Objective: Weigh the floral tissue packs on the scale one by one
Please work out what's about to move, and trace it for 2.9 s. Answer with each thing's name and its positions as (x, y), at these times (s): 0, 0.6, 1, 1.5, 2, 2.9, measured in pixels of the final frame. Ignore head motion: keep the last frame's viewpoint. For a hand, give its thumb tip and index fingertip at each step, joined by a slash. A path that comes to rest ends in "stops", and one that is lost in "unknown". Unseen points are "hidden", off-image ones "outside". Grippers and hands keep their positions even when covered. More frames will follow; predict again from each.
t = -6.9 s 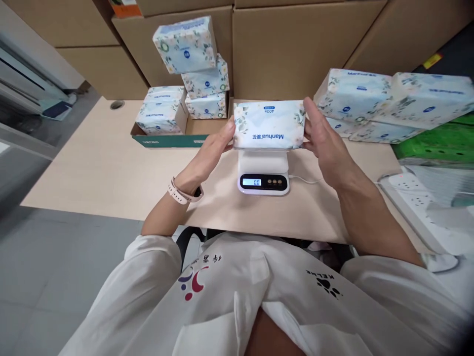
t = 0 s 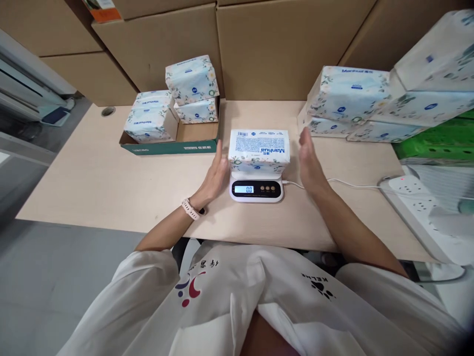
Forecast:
right hand: (302, 142)/(293, 128) (317, 151)/(317, 134) (318, 152)/(317, 136) (315, 153)/(311, 140) (316, 153)/(310, 141) (308, 155)/(301, 148)

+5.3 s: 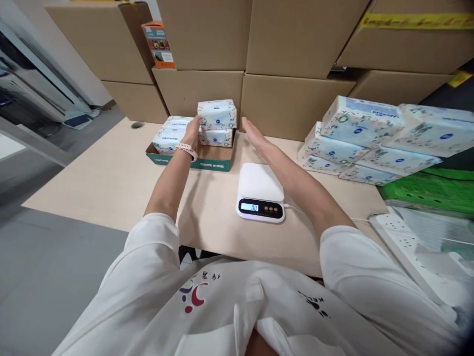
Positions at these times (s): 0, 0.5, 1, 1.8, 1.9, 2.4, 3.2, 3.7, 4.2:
floral tissue pack: hidden (216, 113) (235, 108) (266, 167) stops

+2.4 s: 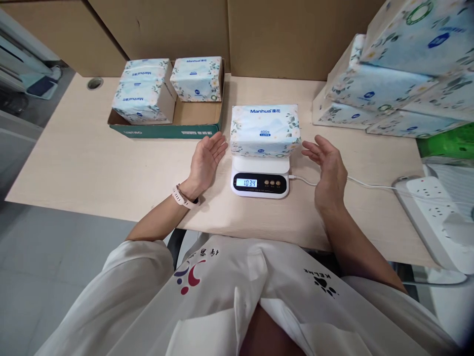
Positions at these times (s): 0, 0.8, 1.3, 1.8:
right hand: (333, 153)/(311, 134) (326, 154)/(303, 140) (324, 155)/(303, 141) (321, 157)/(305, 140)

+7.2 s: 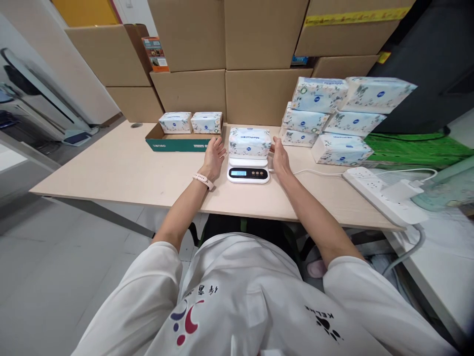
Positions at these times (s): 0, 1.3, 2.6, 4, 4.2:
floral tissue pack: (249, 142) (249, 142) (251, 139) (301, 143) (301, 143)
left hand: (213, 137)/(221, 136) (214, 138)/(222, 137) (239, 140)/(237, 135) (197, 113)/(196, 117) (198, 113)/(196, 119)

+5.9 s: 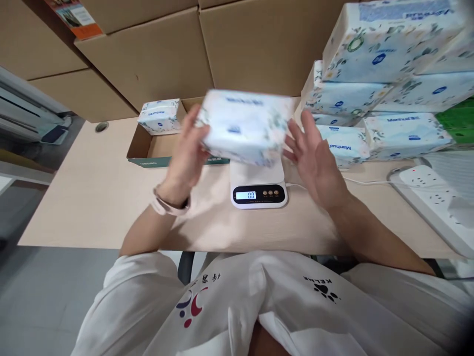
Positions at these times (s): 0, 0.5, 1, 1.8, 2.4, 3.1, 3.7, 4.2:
floral tissue pack: (247, 127) (258, 145) (258, 151) (258, 149) (258, 149) (264, 145) (368, 118) (368, 118)
left hand: (209, 121)/(208, 105) (237, 146)/(244, 135) (237, 158)/(243, 140) (204, 169)/(184, 136) (205, 168)/(196, 137) (235, 172)/(243, 146) (293, 110)/(287, 93) (142, 114)/(143, 110)

